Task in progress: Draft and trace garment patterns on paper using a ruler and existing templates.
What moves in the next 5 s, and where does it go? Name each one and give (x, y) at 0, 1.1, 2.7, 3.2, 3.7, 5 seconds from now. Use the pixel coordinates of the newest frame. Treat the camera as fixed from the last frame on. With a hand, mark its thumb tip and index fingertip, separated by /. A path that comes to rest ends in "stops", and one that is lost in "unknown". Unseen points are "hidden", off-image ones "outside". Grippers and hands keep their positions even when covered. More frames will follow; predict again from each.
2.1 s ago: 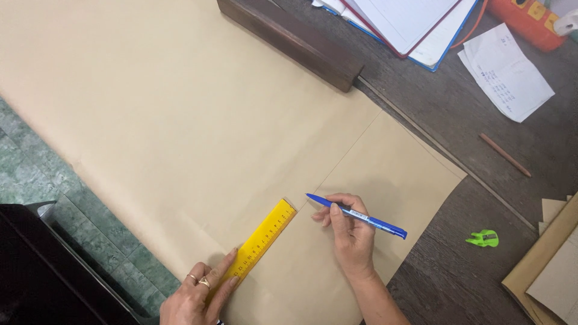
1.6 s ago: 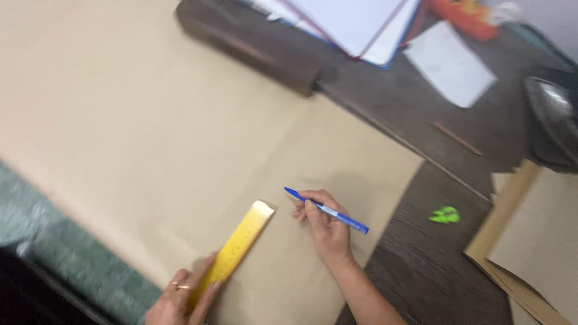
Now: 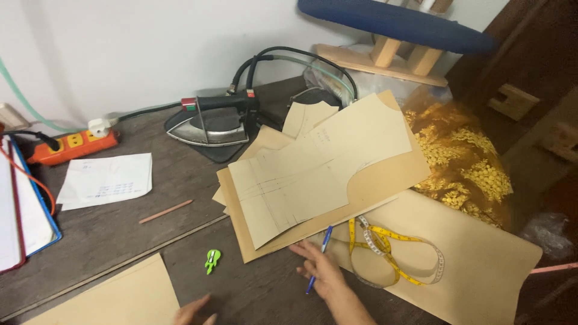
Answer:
blue pen: (319, 260) (401, 176) outside (349, 49) (254, 185) (263, 209)
annotated paper pattern template: hidden hidden (350, 38) (286, 85) (148, 186) (227, 271)
stack of brown paper patterns: (321, 176) (356, 122) (347, 169) (309, 180) stops
left hand: (222, 308)/(215, 287) (252, 296)/(254, 290) (298, 267)/(280, 251) outside outside outside
right hand: (304, 240)/(300, 243) (394, 155)/(391, 153) (384, 5)/(385, 5) unknown

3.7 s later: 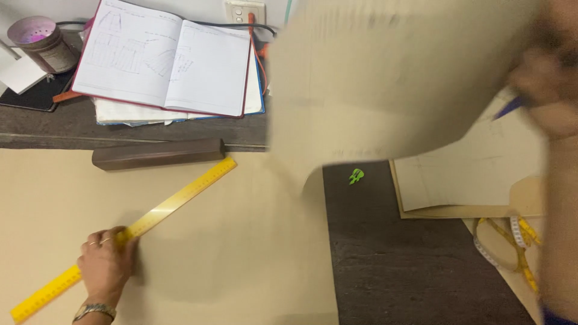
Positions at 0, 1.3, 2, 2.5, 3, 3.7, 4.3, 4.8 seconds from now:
yellow ruler: (126, 237) (119, 194) (147, 205) stops
blue pen: (512, 106) (407, 161) (438, 150) (359, 148) (347, 148) (376, 129) (408, 239) (397, 238)
annotated paper pattern template: (406, 81) (350, 196) (375, 193) (361, 203) (359, 196) (383, 181) (389, 182) (387, 185)
left hand: (137, 241)/(121, 230) (211, 190)/(203, 169) (299, 208)/(299, 183) (294, 209)/(296, 185) (288, 201)/(295, 184) (315, 197)/(317, 181) (318, 197)/(320, 181) (318, 196)/(321, 177)
right hand: (512, 35)/(538, 57) (390, 168)/(402, 165) (425, 158)/(434, 156) (347, 159)/(367, 162) (338, 161)/(348, 163) (372, 133)/(370, 142) (401, 224)/(407, 223) (383, 226)/(388, 227)

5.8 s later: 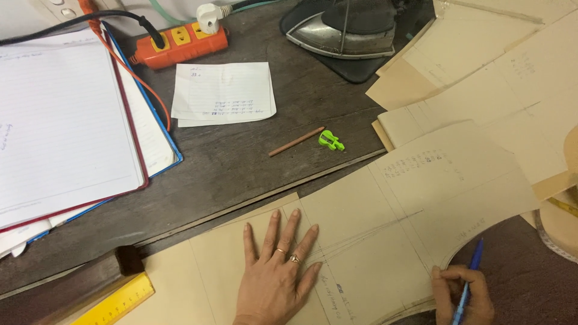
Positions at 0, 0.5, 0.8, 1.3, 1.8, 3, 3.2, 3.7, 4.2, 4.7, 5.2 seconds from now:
left hand: (321, 267)/(317, 227) (321, 267)/(317, 226) (322, 266)/(317, 226) (321, 266)/(317, 226) (321, 266)/(317, 226) (328, 259)/(316, 217) (345, 300)/(315, 218) (354, 321)/(322, 219) (353, 320)/(322, 219) (355, 323)/(321, 219) (345, 319)/(320, 220)
right hand: (435, 272)/(440, 279) (435, 272)/(440, 279) (435, 272)/(441, 280) (434, 272)/(441, 279) (435, 272)/(442, 279) (441, 265)/(447, 268) (440, 264)/(446, 269) (441, 263)/(447, 268) (441, 262)/(448, 267) (440, 264)/(447, 269) (437, 271)/(445, 274)

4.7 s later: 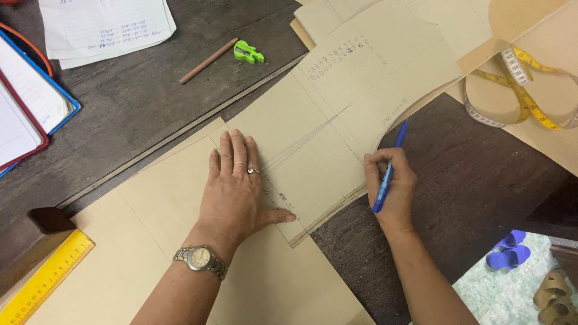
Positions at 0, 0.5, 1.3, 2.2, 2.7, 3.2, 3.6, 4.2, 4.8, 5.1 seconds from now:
blue pen: (390, 167) (389, 177) (388, 174) (392, 175) (392, 175) (390, 172) (391, 171) (400, 171) (345, 260) (338, 262)
annotated paper pattern template: (348, 108) (341, 120) (342, 112) (343, 112) (348, 111) (347, 112) (348, 111) (347, 111) (341, 111) (341, 110)
right hand: (371, 160)/(376, 163) (368, 167)/(374, 168) (365, 168)/(369, 169) (369, 168)/(372, 170) (369, 167)/(373, 167) (368, 164)/(371, 168) (371, 163)/(372, 166) (376, 158)/(386, 156) (314, 256)/(309, 250) (308, 260)/(304, 254)

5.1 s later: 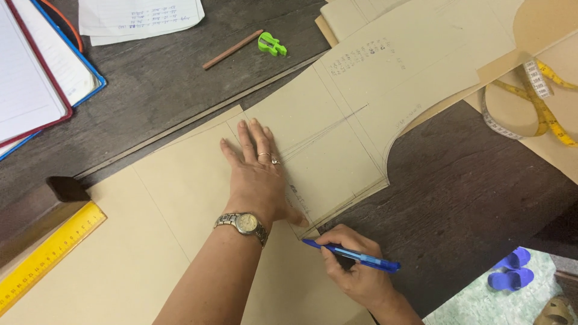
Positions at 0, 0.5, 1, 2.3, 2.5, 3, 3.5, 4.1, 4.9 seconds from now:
yellow ruler: (43, 257) (43, 257) (43, 257) (43, 257) (43, 257) (43, 257) (43, 257) (11, 286) (16, 302)
blue pen: (351, 254) (357, 250) (368, 241) (384, 241) (415, 205) (396, 169) (395, 170) (393, 164) (450, 105)
annotated paper pattern template: (365, 107) (365, 109) (365, 109) (359, 110) (372, 99) (360, 103) (360, 111) (368, 113) (453, 20)
left hand: (307, 229)/(269, 132) (309, 229)/(270, 133) (308, 229)/(270, 134) (309, 232)/(270, 134) (307, 229)/(269, 131) (303, 230)/(266, 131) (306, 227)/(266, 133) (11, 323)/outside unknown
right hand: (322, 249)/(318, 244) (327, 245)/(324, 240) (337, 238)/(336, 233) (356, 222)/(343, 216) (399, 182)/(397, 168) (375, 154)/(384, 151) (379, 155)/(382, 153) (378, 152)/(381, 149) (427, 88)/(438, 80)

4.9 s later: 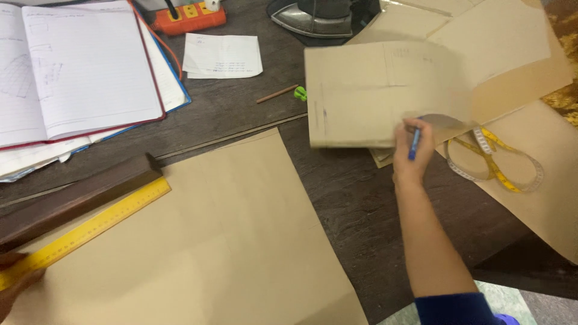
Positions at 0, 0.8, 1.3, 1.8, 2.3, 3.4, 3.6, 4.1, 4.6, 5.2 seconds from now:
yellow ruler: (71, 250) (66, 267) (70, 270) (104, 309) outside outside outside outside outside outside
blue pen: (415, 141) (372, 192) (239, 279) (266, 288) (320, 259) (257, 235) (253, 245) (257, 241) (270, 222) (289, 214)
annotated paper pattern template: (411, 88) (331, 121) stops
right hand: (401, 129)/(408, 124) (361, 177)/(353, 173) (229, 298)/(216, 262) (247, 308)/(243, 279) (306, 257)/(296, 250) (244, 244)/(234, 244) (236, 262)/(230, 258) (241, 258)/(237, 256) (254, 233)/(249, 230) (270, 226)/(266, 224)

